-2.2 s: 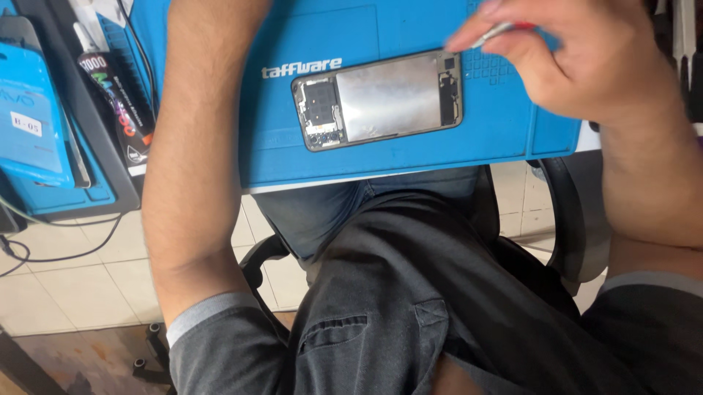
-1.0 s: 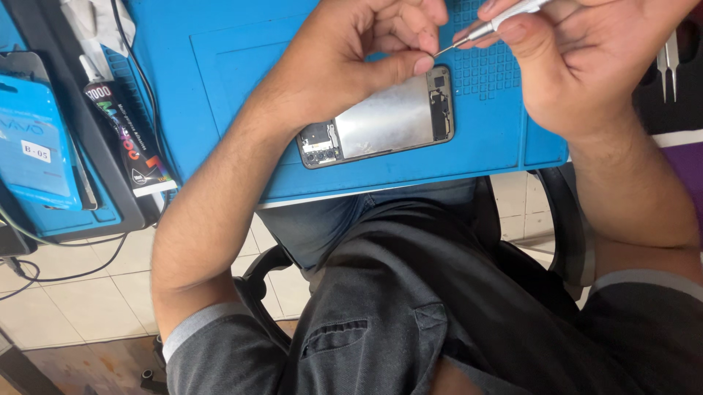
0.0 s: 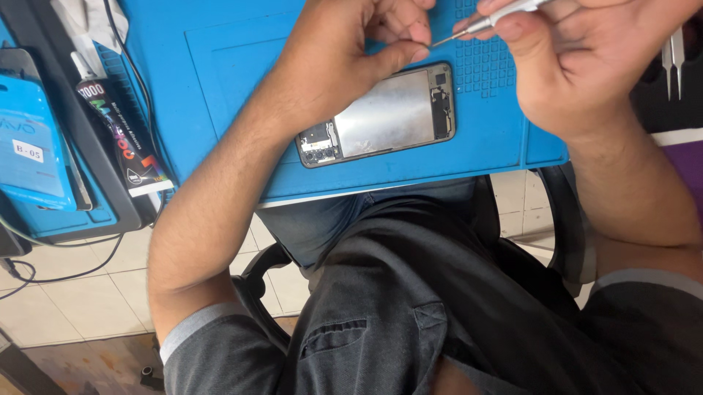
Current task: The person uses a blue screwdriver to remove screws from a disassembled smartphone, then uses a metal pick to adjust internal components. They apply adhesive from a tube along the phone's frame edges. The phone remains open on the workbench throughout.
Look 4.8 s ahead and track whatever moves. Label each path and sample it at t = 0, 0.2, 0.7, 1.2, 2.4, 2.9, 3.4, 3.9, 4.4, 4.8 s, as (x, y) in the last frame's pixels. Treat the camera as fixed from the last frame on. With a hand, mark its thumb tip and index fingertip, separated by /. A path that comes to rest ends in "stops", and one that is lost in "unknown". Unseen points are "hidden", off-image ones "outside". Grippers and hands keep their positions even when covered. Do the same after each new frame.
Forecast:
silver screwdriver with red cap: (503, 14) (506, 15) (502, 22) (523, 51) (544, 23) (597, 27) (599, 35) (537, 61) (498, 69) (480, 80)
left hand: (422, 50)/(424, 25) (426, 57)/(424, 26) (423, 58)/(419, 37) (355, 8)/(355, 15) (432, 58)/(439, 27) (440, 52)/(441, 19) (438, 52)/(435, 19) (454, 85)/(462, 51) (431, 81)/(460, 56) (415, 61)/(427, 37)
right hand: (514, 19)/outside (511, 20)/outside (499, 27)/outside (493, 56)/outside (535, 38)/outside (534, 42)/outside (528, 36)/outside (498, 69)/(575, 5) (474, 75)/(506, 35) (469, 93)/(491, 62)

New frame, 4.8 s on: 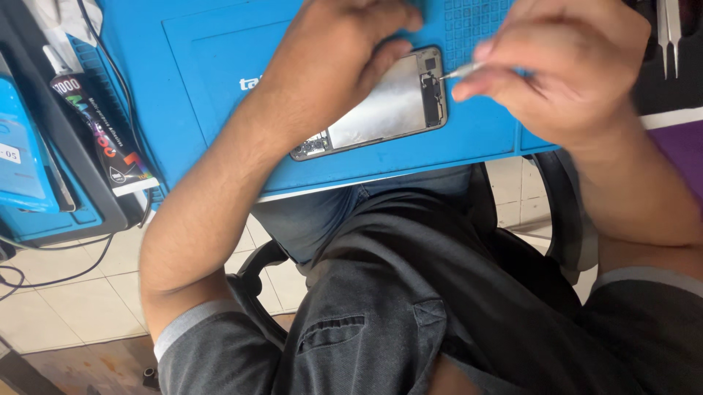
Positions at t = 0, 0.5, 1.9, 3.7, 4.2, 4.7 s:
silver screwdriver with red cap: (470, 68) (473, 63) (601, 2) (474, 90) (477, 119) (476, 87)
left hand: (403, 49)/(414, 24) (416, 33)/(413, 27) (461, 81)/(463, 31) unknown
right hand: (459, 81)/(481, 49) (462, 65)/(471, 49) (561, 35)/(571, 7) (463, 116)/(481, 74) (463, 148)/(453, 121) (465, 97)/(470, 83)

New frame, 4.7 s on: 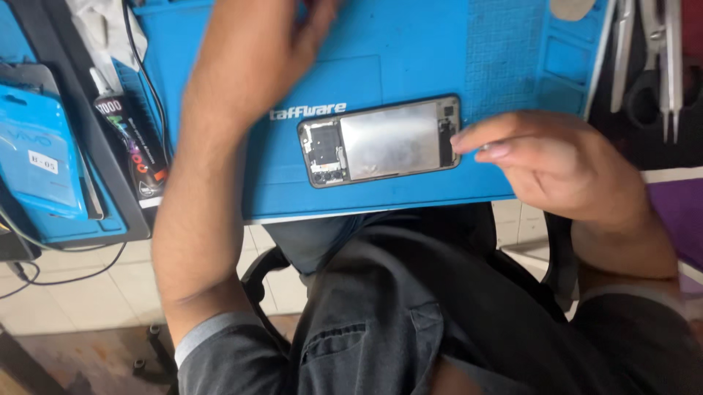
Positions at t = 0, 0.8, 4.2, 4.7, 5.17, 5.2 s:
silver screwdriver with red cap: (491, 148) (613, 129) (501, 179) (488, 157) (519, 150) (531, 148)
right hand: (479, 153)/(487, 146) (553, 131)/(689, 84) (485, 184)/(493, 176) (484, 162)/(492, 139) (476, 156)/(544, 129) (481, 154)/(572, 127)

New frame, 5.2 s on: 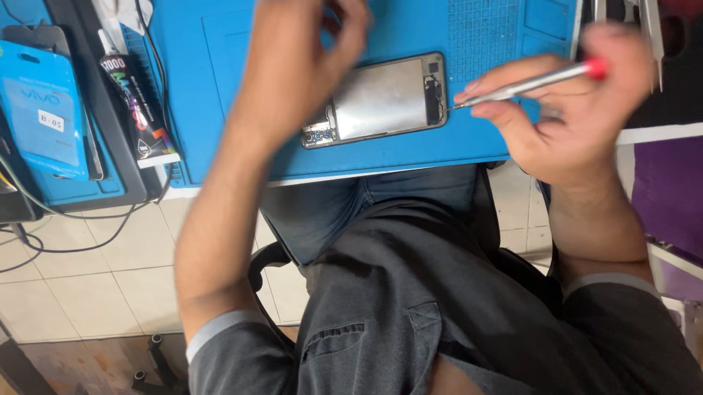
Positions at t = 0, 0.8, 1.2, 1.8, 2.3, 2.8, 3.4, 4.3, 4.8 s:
silver screwdriver with red cap: (532, 84) (548, 106) (511, 118) (470, 118) (448, 138) (444, 135) (440, 132) (552, 16) (431, 80)
black adhesive tube: (134, 108) (134, 108) (134, 108) (134, 108) (134, 108) (134, 108) (134, 108) (160, 126) (182, 142)
white adhesive tube cap: (105, 41) (105, 41) (105, 41) (105, 41) (105, 41) (105, 41) (105, 41) (73, 97) (39, 155)
right hand: (481, 106)/(573, 40) (486, 119)/(520, 73) (459, 120)/(543, 72) (448, 127)/(481, 88) (455, 139)/(462, 119) (457, 127)/(466, 116) (455, 116)/(465, 103) (527, 28)/outside (440, 216)/(399, 110)

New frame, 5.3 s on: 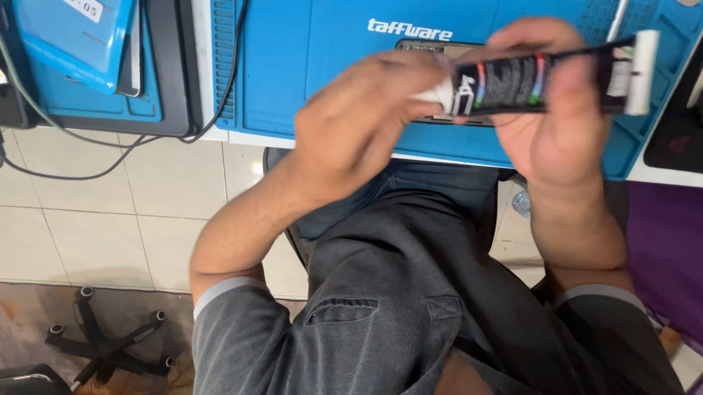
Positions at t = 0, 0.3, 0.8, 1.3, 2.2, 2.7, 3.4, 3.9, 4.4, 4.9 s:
black adhesive tube: (544, 81) (530, 68) (557, 52) (532, 60) (501, 104) (500, 118) (515, 119) (524, 117) (537, 121) (546, 126)
white adhesive tube cap: (426, 94) (377, 62) (310, 16) hidden hidden hidden hidden hidden hidden hidden
left hand: (436, 99)/(439, 67) (418, 81)/(413, 72) (333, 15)/(318, 34) (412, 99)/(406, 102) (360, 100)/(411, 81) (369, 103)/(410, 93) (363, 101)/(411, 94) stops
right hand: (583, 78)/(515, 62) (511, 83)/(502, 53) (519, 68)/(517, 40) (502, 76)/(491, 49) (448, 124)/(446, 100) (443, 121)/(447, 99) (456, 119)/(463, 100) (466, 116)/(474, 99) (475, 117)/(485, 100) (486, 118)/(500, 103)

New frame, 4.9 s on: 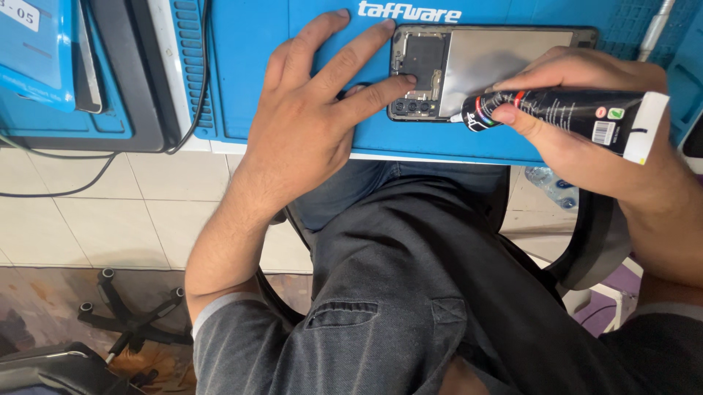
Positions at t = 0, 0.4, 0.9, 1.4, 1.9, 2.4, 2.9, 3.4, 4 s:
black adhesive tube: (565, 116) (572, 117) (569, 108) (568, 124) (594, 129) (607, 128) (610, 110) (607, 132) (622, 133)
right hand: (493, 108)/(509, 91) (504, 110)/(519, 94) (498, 111)/(511, 92) (502, 122)/(517, 97) (528, 121)/(544, 98) (545, 121)/(555, 96) (530, 102)/(544, 88) (535, 109)/(536, 91) (559, 119)/(563, 96)

